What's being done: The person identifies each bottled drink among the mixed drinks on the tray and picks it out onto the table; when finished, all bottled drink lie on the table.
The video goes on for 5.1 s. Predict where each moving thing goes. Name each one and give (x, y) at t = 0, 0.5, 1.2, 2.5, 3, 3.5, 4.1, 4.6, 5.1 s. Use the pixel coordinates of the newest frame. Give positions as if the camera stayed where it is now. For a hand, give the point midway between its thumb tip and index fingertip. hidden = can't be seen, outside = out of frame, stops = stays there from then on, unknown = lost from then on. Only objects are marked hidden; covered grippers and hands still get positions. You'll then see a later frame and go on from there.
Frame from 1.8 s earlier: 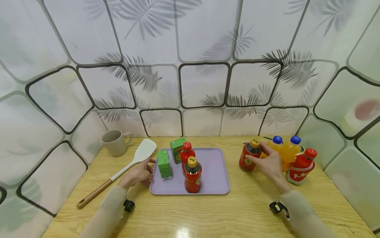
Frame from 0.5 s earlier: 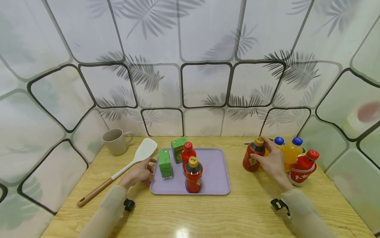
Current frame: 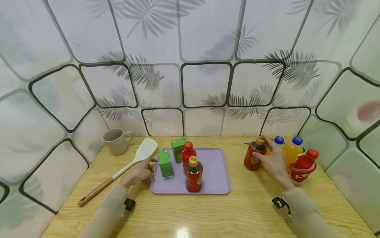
red bottle with red cap: (188, 153) (188, 153) (188, 153) (188, 153) (188, 153) (188, 153) (187, 155) (199, 151) (215, 156)
right hand: (258, 144) (259, 142) (252, 146) (212, 164) (200, 155) (190, 149) (187, 149) (200, 143) (215, 145)

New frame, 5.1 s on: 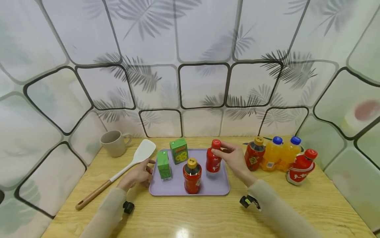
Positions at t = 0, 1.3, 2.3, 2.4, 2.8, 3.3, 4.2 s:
red bottle with red cap: (214, 157) (242, 166) (260, 167) (262, 168) (270, 165) (278, 167) (283, 167)
right hand: (214, 146) (245, 152) (264, 154) (266, 154) (274, 152) (282, 153) (289, 154)

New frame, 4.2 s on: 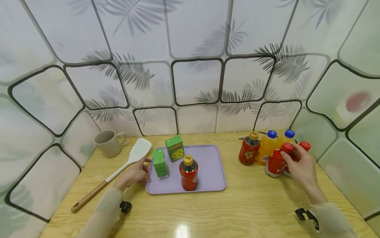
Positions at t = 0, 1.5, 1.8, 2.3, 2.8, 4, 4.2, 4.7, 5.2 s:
red-labeled tea bottle with yellow cap: (189, 174) (189, 174) (189, 174) (189, 174) (189, 174) (189, 174) (188, 174) (189, 174) (198, 173)
right hand: (284, 148) (291, 144) (281, 145) (254, 151) (240, 150) (195, 164) (189, 165) (187, 167) (196, 164)

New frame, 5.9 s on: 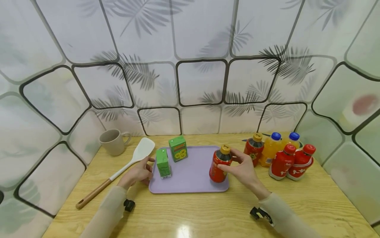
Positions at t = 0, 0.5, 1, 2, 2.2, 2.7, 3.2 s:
red-labeled tea bottle with yellow cap: (220, 165) (230, 165) (239, 164) (255, 166) (258, 166) (261, 165) (263, 165)
right hand: (221, 156) (232, 155) (242, 154) (257, 157) (259, 157) (262, 155) (265, 154)

